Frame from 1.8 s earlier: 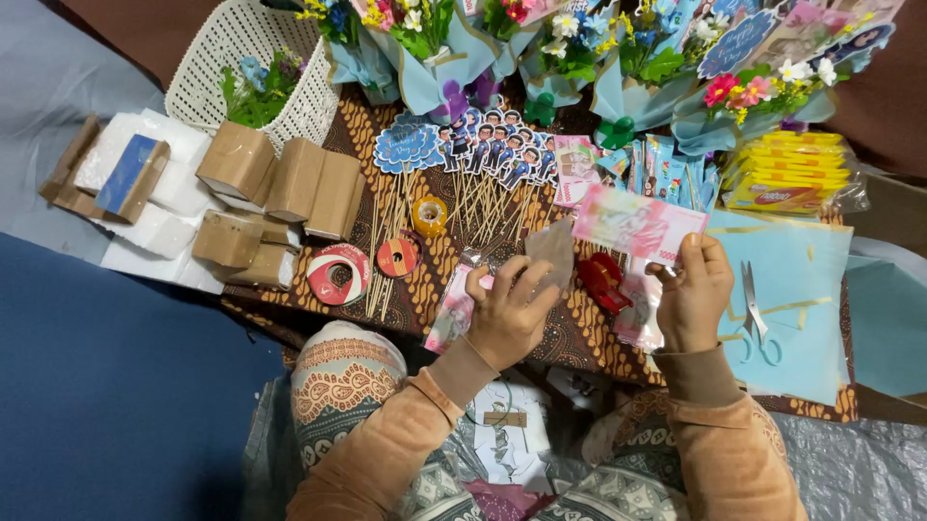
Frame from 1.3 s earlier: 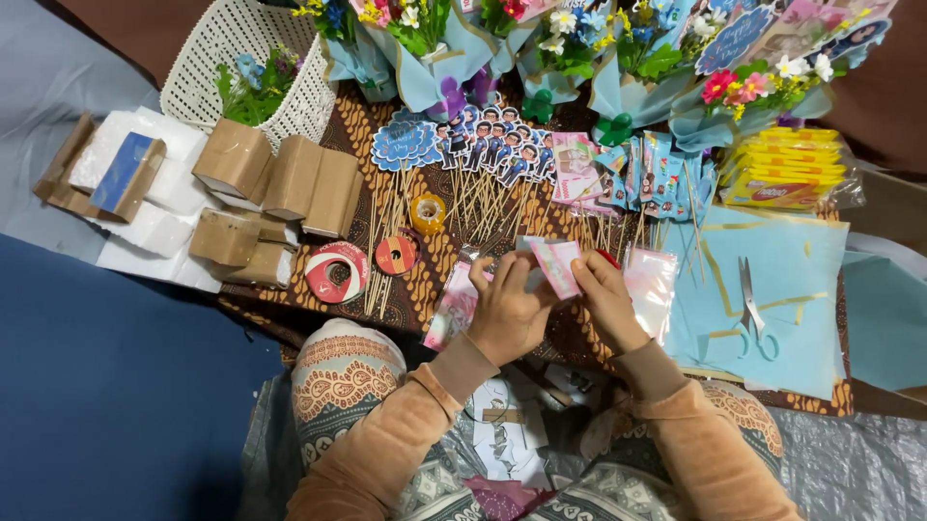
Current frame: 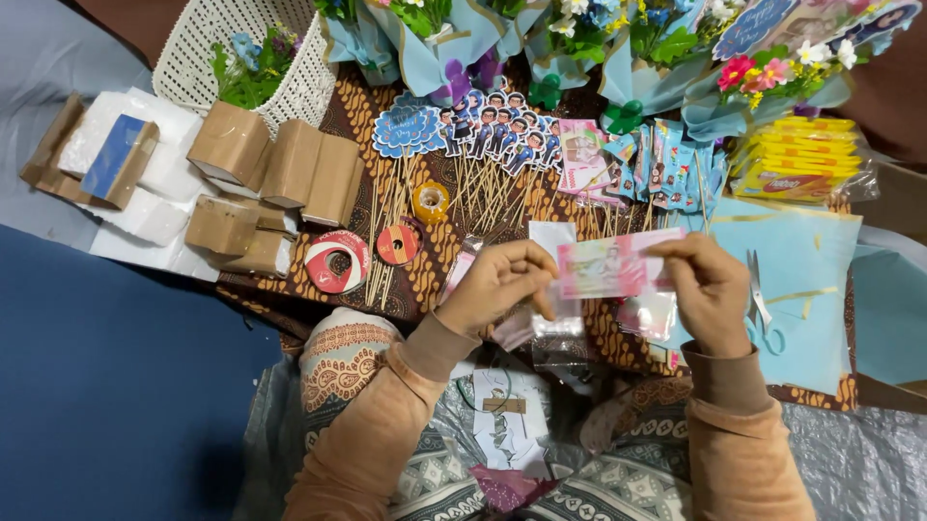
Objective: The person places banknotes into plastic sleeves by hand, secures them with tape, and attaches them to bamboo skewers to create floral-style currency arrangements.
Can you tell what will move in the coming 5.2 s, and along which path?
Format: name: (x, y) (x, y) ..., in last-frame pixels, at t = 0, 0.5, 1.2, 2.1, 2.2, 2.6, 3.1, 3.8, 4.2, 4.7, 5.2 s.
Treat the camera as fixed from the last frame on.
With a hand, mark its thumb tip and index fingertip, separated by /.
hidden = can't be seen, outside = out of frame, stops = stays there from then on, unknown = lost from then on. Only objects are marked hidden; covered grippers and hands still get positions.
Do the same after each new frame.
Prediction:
pink banknote: (618, 265) (605, 288) (674, 253) (667, 292) (629, 303) (623, 304) (597, 330) (641, 255) (654, 286) (651, 286) (606, 300)
clear plastic sleeve: (521, 316) (566, 308) (577, 266) (590, 276) (582, 271) (587, 275) (563, 355) (558, 263) (556, 260) (566, 269) (562, 255)
left hand: (549, 279)/(555, 271) (583, 283)/(586, 274) (570, 284)/(568, 280) (578, 274)/(579, 279) (572, 270)/(578, 276) (580, 279)/(594, 296) (596, 320)/(611, 316) (537, 249)/(554, 245) (530, 245)/(549, 246) (558, 268)/(574, 261) (544, 259)/(563, 259)
right hand: (670, 255)/(656, 249) (616, 281)/(612, 297) (715, 254)/(761, 188) (671, 272)/(660, 248) (632, 283)/(618, 246) (626, 273)/(621, 262) (618, 309)/(615, 307) (710, 248)/(713, 233) (708, 309)/(696, 316) (699, 300)/(703, 301) (628, 308)/(617, 283)

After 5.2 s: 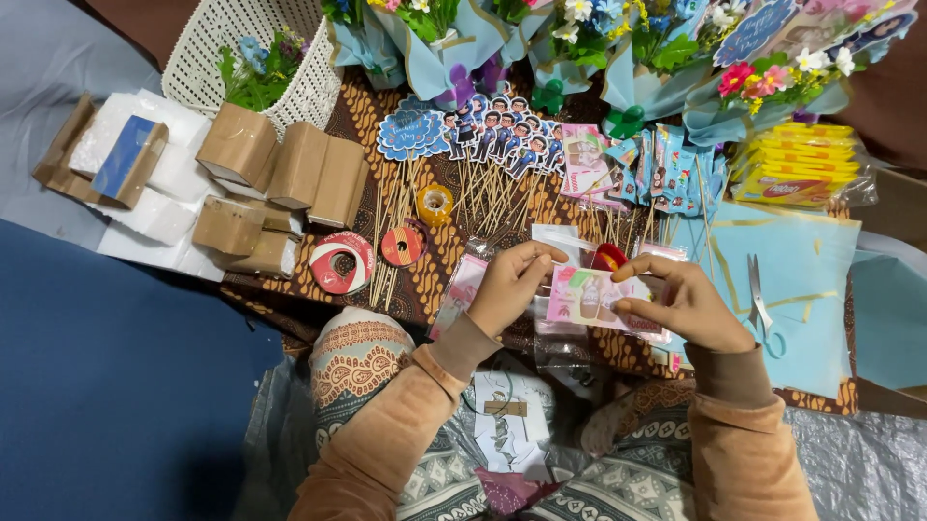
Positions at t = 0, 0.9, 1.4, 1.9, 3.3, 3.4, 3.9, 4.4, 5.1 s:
pink banknote: (605, 300) (621, 288) (643, 240) (634, 249) (603, 283) (598, 284) (607, 281) (593, 292) (576, 309)
clear plastic sleeve: (562, 255) (572, 269) (580, 291) (585, 297) (579, 310) (580, 310) (581, 311) (585, 304) (576, 309)
left hand: (544, 259)/(563, 259) (558, 272)/(574, 277) (573, 292)/(577, 289) (577, 288)/(577, 283) (582, 309)/(577, 305) (580, 309)/(573, 305) (584, 315)/(579, 310) (579, 309)/(566, 308) (580, 310)/(568, 309)
right hand: (628, 307)/(616, 283) (650, 281)/(652, 270) (672, 255)/(676, 241) (667, 252)/(669, 250) (640, 266)/(643, 259) (630, 271)/(632, 264) (655, 263)/(665, 240) (634, 267)/(641, 249) (611, 279)/(610, 266)

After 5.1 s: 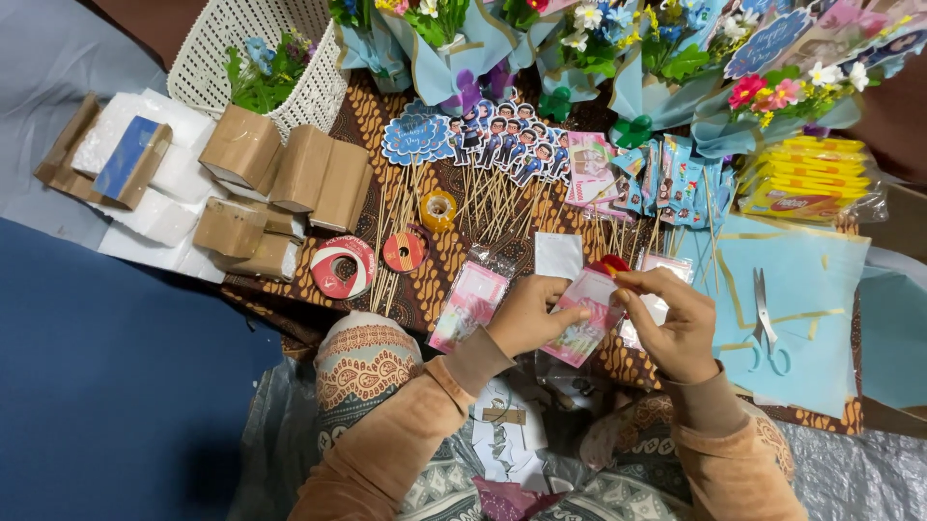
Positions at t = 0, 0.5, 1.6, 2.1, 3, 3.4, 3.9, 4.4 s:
pink banknote: (582, 317) (571, 329) (559, 345) (564, 329) (557, 334) (575, 332) (580, 345) (586, 318)
clear plastic sleeve: (582, 317) (571, 329) (559, 345) (564, 329) (557, 334) (575, 332) (580, 345) (586, 318)
left hand: (586, 318)/(574, 316) (578, 317)/(577, 311) (579, 312)/(584, 304) (574, 290)/(587, 294) (571, 282)/(589, 283) (578, 301)/(592, 297) (573, 311)/(584, 315) (578, 302)/(596, 299)
right hand: (618, 288)/(618, 274) (617, 289)/(612, 292) (590, 305)/(583, 301) (587, 308)/(587, 298) (604, 285)/(602, 277) (583, 289)/(585, 288) (588, 294)/(588, 300) (632, 276)/(625, 279)

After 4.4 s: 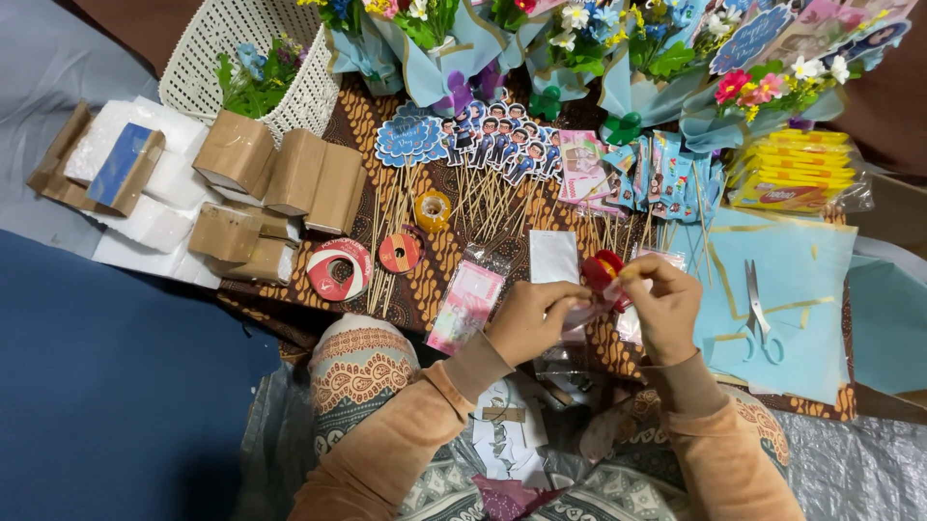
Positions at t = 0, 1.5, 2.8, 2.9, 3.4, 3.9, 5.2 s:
pink banknote: (579, 314) (567, 326) (566, 325) (574, 318) (570, 319) (583, 328) (638, 276)
clear plastic sleeve: (579, 314) (568, 320) (566, 324) (574, 316) (570, 318) (583, 325) (638, 273)
left hand: (571, 298)/(589, 295) (561, 282)/(566, 272) (554, 291)/(570, 302) (580, 304)/(569, 302) (589, 311)/(582, 265) (567, 290)/(580, 299) (587, 388)/(613, 394)
right hand: (624, 271)/(617, 275) (599, 295)/(601, 282) (619, 299)/(610, 301) (607, 297)/(607, 301) (591, 305)/(591, 305) (616, 295)/(605, 298) (681, 271)/(696, 249)

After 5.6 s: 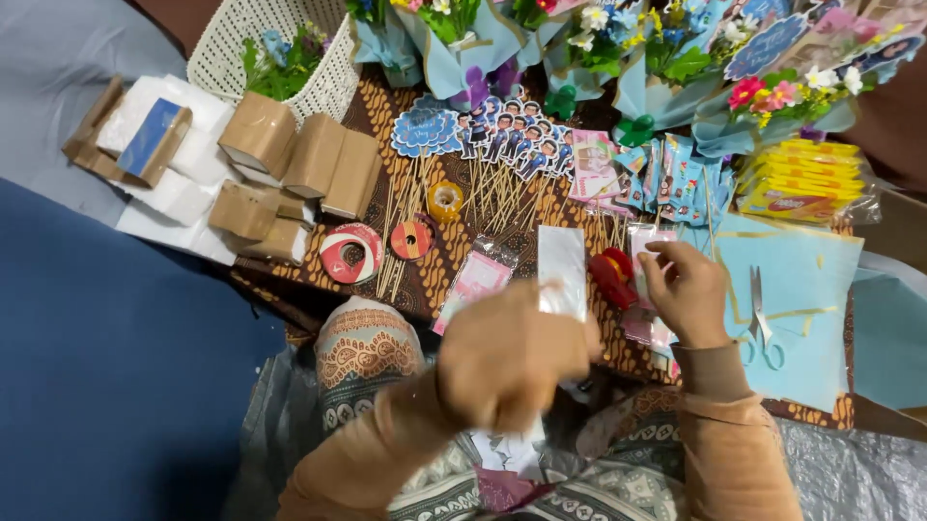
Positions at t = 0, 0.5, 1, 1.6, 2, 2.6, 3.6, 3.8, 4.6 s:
pack of pink banknotes in plastic: (472, 287) (491, 287) (486, 306) (530, 305) (559, 293) (557, 301) (511, 289) (482, 279) (469, 286)
pink banknote: hidden hidden hidden hidden hidden hidden (563, 286) (582, 265) (605, 266)
left hand: (555, 358)/(575, 371) (495, 297)/(478, 237) (475, 270)/(470, 246) (537, 277)/(542, 254) (546, 284)/(556, 276) (543, 287)/(562, 281) (543, 309)/(555, 259) (516, 296)/(522, 245) (584, 284)/(583, 280)
right hand: (646, 258)/(648, 250) (560, 295)/(559, 288) (562, 295)/(562, 287) (565, 288)/(569, 261) (598, 279)/(584, 271) (585, 292)/(573, 291) (586, 278)/(582, 285) (630, 257)/(622, 263) (646, 253)/(645, 247)

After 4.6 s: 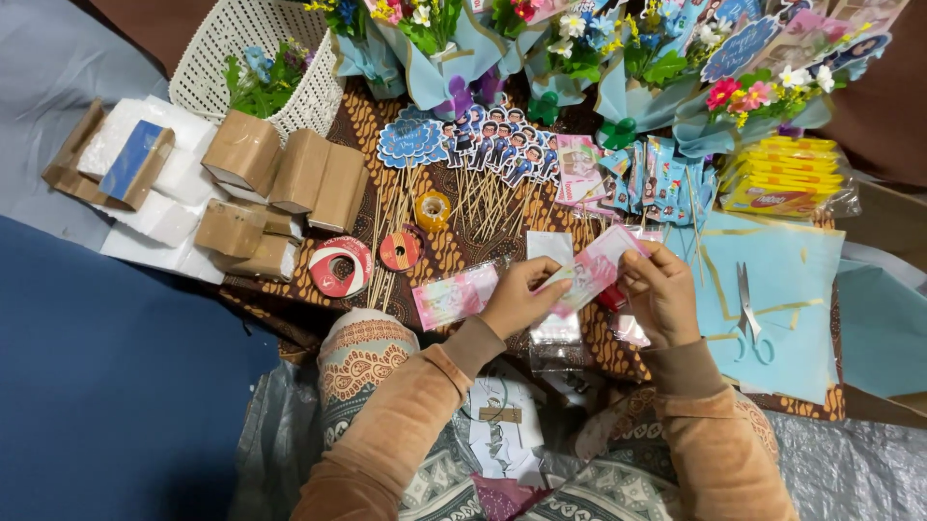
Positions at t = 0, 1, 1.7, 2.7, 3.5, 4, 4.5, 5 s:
pink banknote: (591, 269) (646, 265) stops
clear plastic sleeve: (553, 304) (554, 277) (551, 267) (552, 265) stops
left hand: (572, 287)/(570, 284) (550, 313)/(547, 310) (557, 294)/(557, 295) (572, 299)/(569, 274) (566, 303)/(560, 301) (564, 305)/(558, 299) (555, 310)/(551, 305) (555, 308)/(554, 296)
right hand: (632, 255)/(630, 249) (594, 309)/(586, 312) (571, 320)/(567, 308) (578, 309)/(579, 312) (577, 308)/(575, 309) (577, 312)/(575, 306) (572, 312)/(567, 301) (582, 300)/(575, 288)

